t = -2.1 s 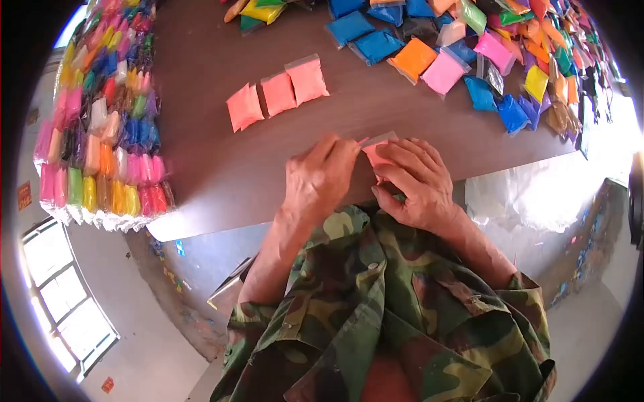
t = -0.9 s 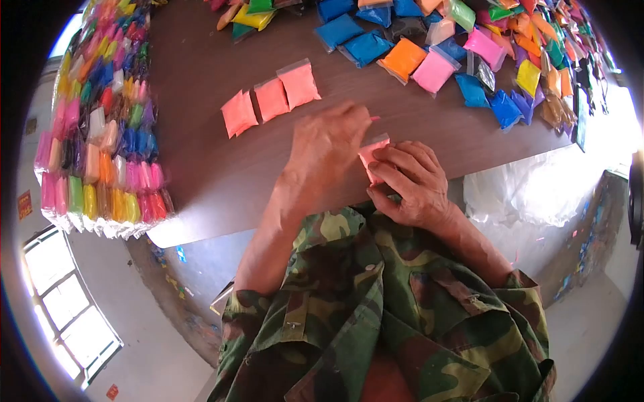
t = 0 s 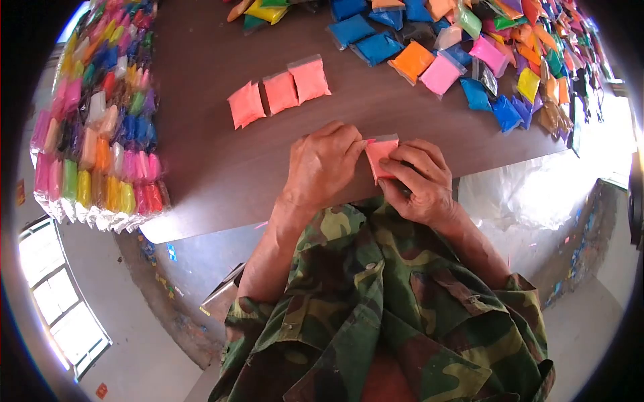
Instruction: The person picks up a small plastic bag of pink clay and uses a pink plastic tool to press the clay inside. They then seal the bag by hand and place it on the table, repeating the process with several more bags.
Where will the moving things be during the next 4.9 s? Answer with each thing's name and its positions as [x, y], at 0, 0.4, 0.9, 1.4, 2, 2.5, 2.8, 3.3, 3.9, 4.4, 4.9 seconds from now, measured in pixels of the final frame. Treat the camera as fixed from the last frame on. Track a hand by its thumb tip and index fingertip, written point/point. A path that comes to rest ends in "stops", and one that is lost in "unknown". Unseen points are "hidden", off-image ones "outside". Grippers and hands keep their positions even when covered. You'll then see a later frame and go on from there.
pink plastic tool: [369, 142] [388, 136] [396, 126] [383, 114] [366, 137] [364, 145] [363, 150] [362, 159] hidden hidden [348, 151]
left hand: [359, 143]/[352, 142] [379, 138]/[370, 139] [389, 130]/[380, 128] [377, 115]/[368, 117] [358, 142]/[349, 144] [372, 172]/[368, 169] [361, 156]/[356, 155] [354, 165]/[346, 170] [356, 164]/[350, 169] [355, 168]/[351, 170] [345, 161]/[341, 163]
right hand: [387, 177]/[387, 167] [388, 178]/[385, 168] [387, 177]/[386, 167] [389, 177]/[387, 166] [386, 179]/[387, 166] [394, 173]/[394, 162] [393, 171]/[395, 163] [389, 172]/[394, 154] [392, 171]/[395, 162] [385, 171]/[396, 165] [383, 170]/[398, 166]

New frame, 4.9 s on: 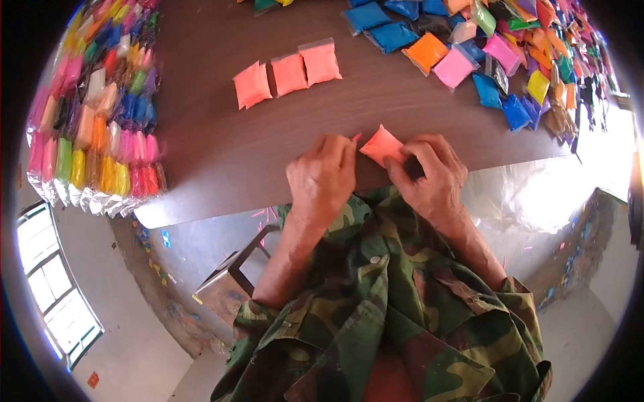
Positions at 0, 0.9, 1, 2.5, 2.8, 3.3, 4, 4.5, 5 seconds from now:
pink plastic tool: [356, 138] [359, 129] hidden [396, 132] [389, 118] [356, 136] [299, 112] [286, 126] [287, 127]
left hand: [353, 147]/[349, 149] [350, 138]/[346, 141] [369, 150]/[363, 152] [386, 129]/[376, 129] [382, 121]/[371, 123] [350, 138]/[337, 141] [293, 121]/[287, 121] [284, 134]/[277, 133] [284, 135]/[278, 132]
right hand: [392, 159]/[408, 156] [390, 160]/[407, 152] [391, 160]/[405, 149] [391, 162]/[392, 149] [392, 161]/[393, 150] [391, 161]/[393, 150] [363, 191]/[363, 154] [354, 160]/[367, 110] [451, 142]/[452, 115]

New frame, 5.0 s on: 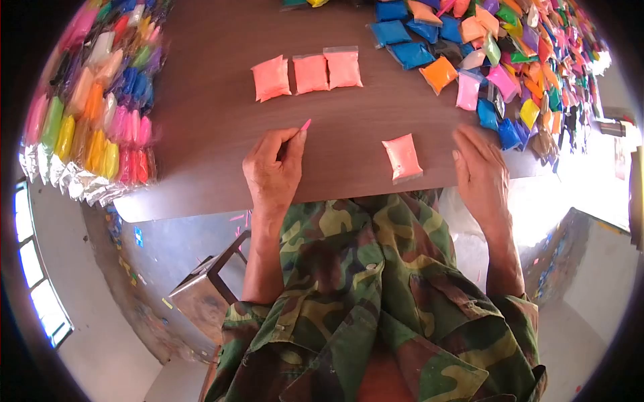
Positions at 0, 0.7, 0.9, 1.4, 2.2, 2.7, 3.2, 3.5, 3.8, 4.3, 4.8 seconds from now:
pink plastic tool: [305, 126] [304, 124] [308, 127] hidden hidden [362, 146] [351, 145] [347, 141] [338, 140] [324, 139] [320, 135]
small bag of coral-pink clay: [402, 158] [396, 155] [386, 158] [385, 153] [381, 155] [378, 155] [380, 155] [380, 155] [388, 157] [383, 159] [382, 157]
left hand: [301, 133]/[294, 129] [302, 132]/[293, 130] [304, 133]/[297, 132] [369, 155]/[367, 153] [370, 149]/[366, 153] [354, 154]/[353, 156] [347, 153]/[343, 154] [347, 149]/[344, 151] [370, 161]/[364, 165] [320, 146]/[314, 147] [317, 142]/[312, 142]
right hand: [455, 156]/[458, 132] [404, 174]/[402, 152] [393, 179]/[400, 153] [392, 173]/[392, 160] [390, 170]/[392, 159] [386, 169]/[392, 161] [385, 169]/[390, 154] [384, 170]/[389, 154] [392, 176]/[398, 160] [394, 190]/[391, 161] [389, 194]/[392, 156]

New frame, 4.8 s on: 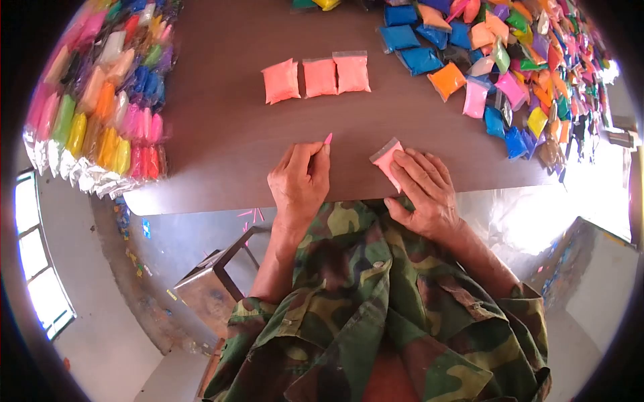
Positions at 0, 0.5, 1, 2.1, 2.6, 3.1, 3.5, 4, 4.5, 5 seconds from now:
pink plastic tool: [328, 139] [326, 140] [327, 140] [310, 140] [258, 137] [261, 138] [262, 138] [232, 109] [233, 33] [235, 33]
small bag of coral-pink clay: [388, 162] [393, 161] [394, 162] [401, 159] [316, 74] stops
left hand: [325, 145]/[319, 145] [323, 148]/[319, 149] [325, 149]/[319, 147] [305, 146]/[299, 147] [256, 145]/[253, 148] [257, 146]/[253, 148] [258, 147]/[256, 149] [229, 117]/[228, 122] [231, 37]/[229, 42] [232, 37]/[232, 44]
right hand: [393, 198]/[397, 161] [392, 214]/[393, 175] [391, 212]/[389, 174] [408, 172]/[404, 152] [323, 91]/[311, 67] [313, 103]/[300, 68] [312, 110]/[302, 68] [326, 69]/[315, 42] outside outside

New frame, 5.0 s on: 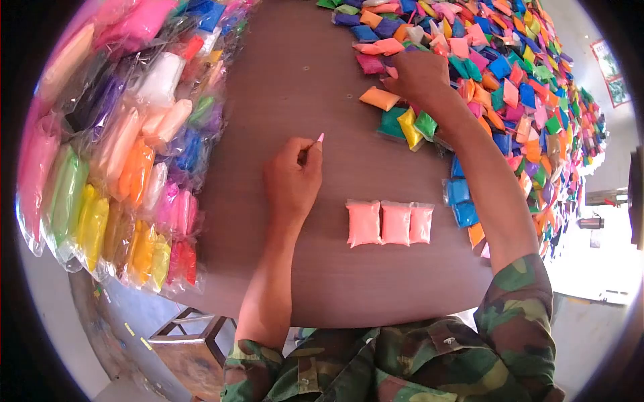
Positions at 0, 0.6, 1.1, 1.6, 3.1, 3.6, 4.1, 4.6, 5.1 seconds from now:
pink plastic tool: [320, 138] [322, 138] [321, 139] [319, 137] [318, 139] [318, 138] [291, 165] [384, 288] [413, 303]
small bag of coral-pink clay: [392, 71] [395, 76] [449, 156] [430, 285] [429, 286] [426, 281] [438, 285] [436, 282] [437, 289]
left hand: [317, 144]/[312, 149] [317, 145]/[311, 150] [316, 143]/[310, 146] [317, 142]/[308, 143] [318, 145]/[307, 142] [318, 146]/[306, 144] [291, 170]/[283, 172] [382, 295]/[373, 295] [408, 308]/[405, 306]
right hand: [391, 78]/[402, 76] [394, 82]/[402, 79] [467, 142]/[470, 143] [443, 276]/[445, 269] [427, 320]/[440, 288] [409, 318]/[423, 288] [437, 312]/[451, 291] [430, 304]/[437, 287] [427, 310]/[440, 290]

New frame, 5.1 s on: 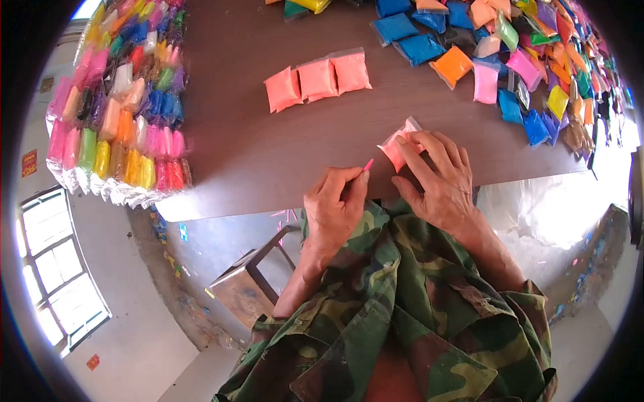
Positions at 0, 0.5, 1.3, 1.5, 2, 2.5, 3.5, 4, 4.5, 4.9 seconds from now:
pink plastic tool: [368, 165] [386, 157] [369, 138] [377, 149] [379, 141] [384, 139] [393, 135] [399, 127] [419, 122] [409, 121]
left hand: [363, 172]/[357, 169] [382, 162]/[378, 160] [363, 146]/[360, 146] [371, 152]/[366, 155] [372, 148]/[368, 151] [386, 147]/[382, 150] [386, 140]/[381, 140] [391, 127]/[386, 124] [409, 120]/[403, 118] [399, 119]/[393, 118]
right hand: [402, 179]/[400, 143] [408, 182]/[399, 155] [409, 174]/[402, 149] [409, 174]/[403, 149] [412, 171]/[405, 149] [414, 169]/[409, 150] [417, 174]/[415, 158] [411, 175]/[411, 161] stops

